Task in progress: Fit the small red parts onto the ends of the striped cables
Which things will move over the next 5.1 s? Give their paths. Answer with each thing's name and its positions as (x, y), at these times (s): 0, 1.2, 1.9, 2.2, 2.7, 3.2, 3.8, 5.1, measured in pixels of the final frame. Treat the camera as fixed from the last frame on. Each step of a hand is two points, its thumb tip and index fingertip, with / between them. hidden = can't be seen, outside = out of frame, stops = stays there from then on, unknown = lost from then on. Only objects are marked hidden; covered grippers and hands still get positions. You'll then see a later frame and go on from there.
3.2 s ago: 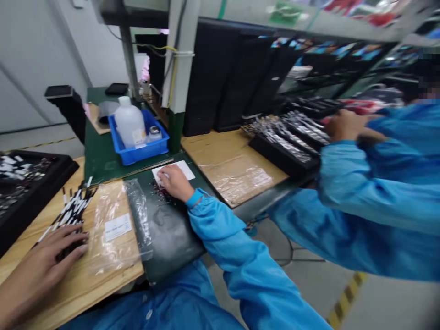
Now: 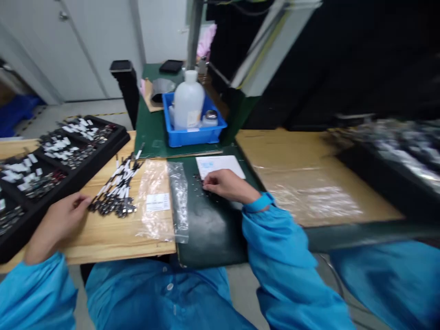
black-and-white striped cable: hidden (74, 164) (168, 171) (165, 173) (167, 173) (169, 175) (170, 177) (157, 169)
left hand: (92, 200)/(91, 203) (76, 174)/(64, 158) (167, 186)/(165, 181) (168, 186)/(163, 184) (170, 187)/(163, 185) (172, 188)/(166, 186) (173, 192)/(169, 190) (175, 194)/(174, 194)
right hand: (204, 188)/(205, 188) (202, 171)/(203, 173) (180, 189)/(181, 189) (177, 189)/(176, 189) (176, 191)/(176, 191) (174, 193)/(177, 194) (174, 195)/(177, 197) (178, 193)/(178, 193)

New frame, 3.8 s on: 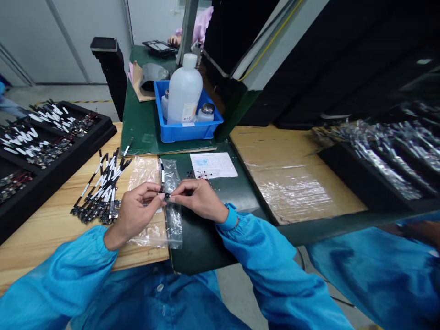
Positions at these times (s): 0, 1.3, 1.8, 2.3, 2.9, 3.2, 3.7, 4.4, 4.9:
black-and-white striped cable: (163, 178) (148, 169) (145, 180) (143, 182) (141, 189) (141, 191) (141, 188) (141, 189) (152, 176)
left hand: (166, 195)/(162, 192) (169, 197)/(167, 196) (170, 198)/(168, 190) (169, 200)/(170, 200) (168, 202)/(171, 197) (170, 204)/(173, 197) (169, 201)/(170, 201) (170, 200)/(171, 201) (163, 190)/(165, 185)
right hand: (168, 198)/(171, 199) (172, 197)/(172, 196) (175, 187)/(179, 166) (177, 187)/(177, 175) (178, 190)/(178, 175) (178, 190)/(176, 175) (178, 189)/(183, 172) (178, 189)/(179, 178) (178, 178)/(178, 183)

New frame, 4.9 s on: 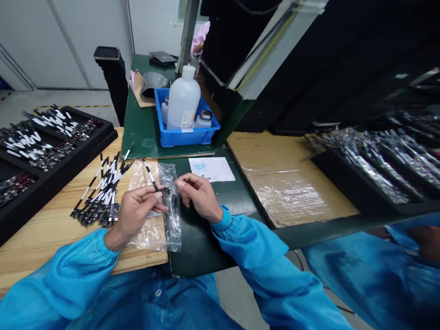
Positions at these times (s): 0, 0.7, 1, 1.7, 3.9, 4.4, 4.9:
black-and-white striped cable: (153, 179) (125, 179) outside outside hidden hidden hidden
left hand: (164, 193)/(165, 188) (133, 187)/(136, 180) outside outside unknown
right hand: (178, 181)/(178, 186) (178, 182)/(180, 182) (179, 181)/(181, 181) (183, 177)/(184, 180) (201, 164)/(203, 167) (195, 167)/(195, 167) (193, 171)/(192, 163)

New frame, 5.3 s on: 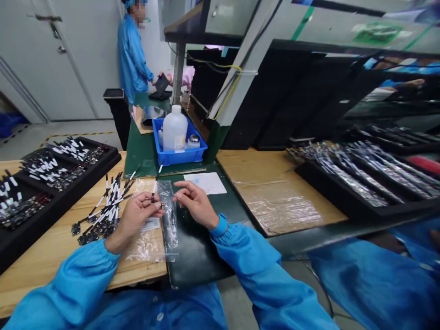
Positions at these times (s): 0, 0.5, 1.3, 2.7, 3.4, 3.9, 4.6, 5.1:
black-and-white striped cable: (156, 184) (153, 193) (153, 195) (150, 192) (147, 199) (142, 210) (143, 208) (126, 183)
left hand: (163, 203)/(157, 200) (161, 206)/(157, 208) (162, 207)/(158, 209) (159, 207)/(159, 205) (164, 214)/(164, 207) (164, 218)/(168, 208) (164, 218)/(169, 212) (136, 195)/(139, 196)
right hand: (176, 194)/(175, 186) (168, 208)/(164, 198) (167, 210)/(163, 199) (167, 211)/(164, 196) (173, 204)/(174, 194) (173, 205)/(173, 193) (173, 205)/(172, 201) (176, 205)/(176, 199)

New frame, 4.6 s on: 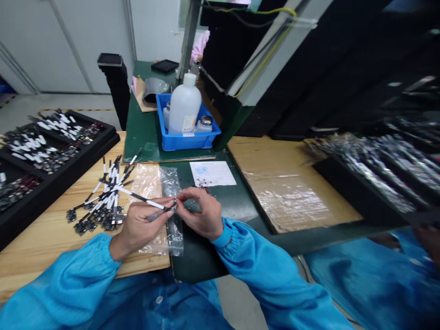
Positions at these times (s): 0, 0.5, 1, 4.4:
black-and-white striped cable: (146, 201) (127, 172) outside hidden
left hand: (171, 212)/(176, 206) (139, 187)/(143, 187) outside unknown
right hand: (182, 198)/(181, 194) (184, 198)/(186, 192) (179, 202)/(178, 202) (165, 208)/(165, 199)

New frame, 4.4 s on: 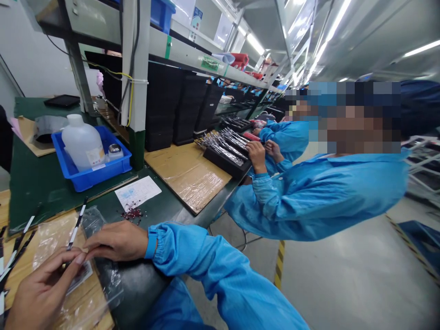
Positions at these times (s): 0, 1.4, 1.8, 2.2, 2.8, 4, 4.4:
black-and-white striped cable: (74, 235) (68, 233) (67, 234) (66, 233) (64, 233) (66, 232) (70, 222)
right hand: (86, 259)/(85, 247) (87, 252)/(86, 253) (89, 248)/(87, 250) (90, 246)/(90, 249) (90, 248)/(92, 250) (88, 249)/(89, 251) (88, 251)/(93, 252)

